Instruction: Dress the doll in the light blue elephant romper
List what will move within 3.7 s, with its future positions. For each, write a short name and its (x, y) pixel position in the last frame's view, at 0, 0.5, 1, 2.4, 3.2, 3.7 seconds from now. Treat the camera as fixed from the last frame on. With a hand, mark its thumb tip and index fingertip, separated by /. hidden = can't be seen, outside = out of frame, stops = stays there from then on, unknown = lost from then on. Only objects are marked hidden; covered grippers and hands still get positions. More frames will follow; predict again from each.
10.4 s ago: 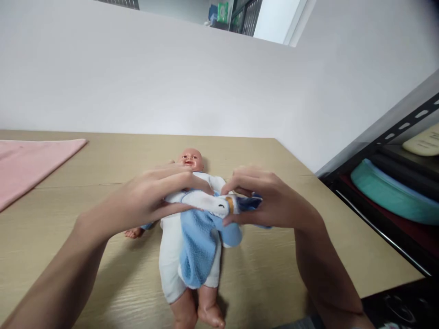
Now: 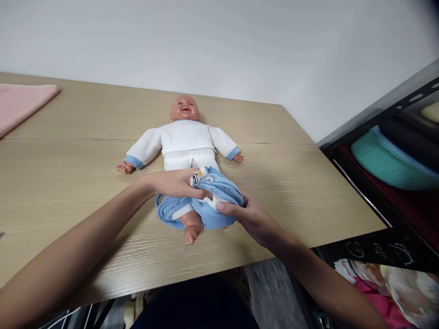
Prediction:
light blue elephant romper: (202, 199) (201, 207) (202, 215) (205, 197) (202, 200) (202, 200)
left hand: (212, 203)/(210, 198) (208, 223)/(202, 216) (215, 229)/(200, 227) (215, 202)/(209, 194) (214, 195)/(209, 181) (182, 208)/(177, 201)
right hand: (215, 208)/(211, 200) (227, 215)/(228, 206) (229, 224)/(231, 221) (231, 200)/(228, 192) (230, 194)/(225, 186) (216, 171)/(215, 173)

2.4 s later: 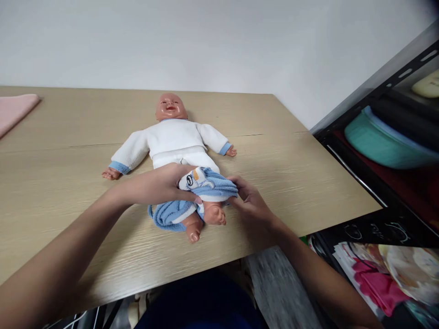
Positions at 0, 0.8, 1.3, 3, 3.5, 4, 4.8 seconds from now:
baby doll in white top: (177, 146) (177, 146) (177, 146) (177, 146) (182, 151) (180, 156) (177, 152)
light blue elephant romper: (195, 195) (192, 197) (192, 197) (186, 170) (185, 174) (182, 178) (181, 173)
left hand: (204, 199)/(199, 191) (202, 192)/(198, 177) (172, 208)/(167, 201) (158, 180)/(161, 165) (162, 163)/(160, 166) unknown
right hand: (223, 195)/(220, 187) (220, 189)/(216, 182) (204, 167)/(205, 169) (215, 170)/(213, 160) (212, 150)/(205, 150) (214, 154)/(210, 153) (189, 138)/(194, 140)

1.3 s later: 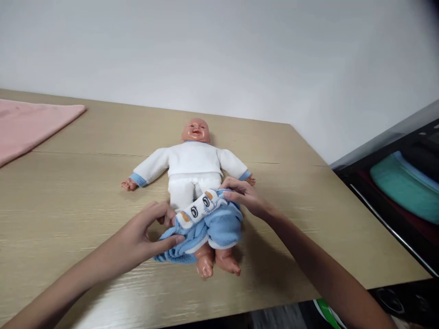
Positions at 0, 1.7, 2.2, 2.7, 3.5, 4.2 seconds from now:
light blue elephant romper: (204, 226) (200, 192) (199, 196) (195, 200) (195, 195) (195, 194)
left hand: (183, 235)/(178, 225) (172, 200)/(177, 183) (179, 183)/(176, 184) unknown
right hand: (220, 194)/(220, 195) (228, 196)/(227, 185) (228, 175)/(220, 173) (231, 181)/(226, 179) (207, 161)/(212, 163) (219, 157)/(220, 153)

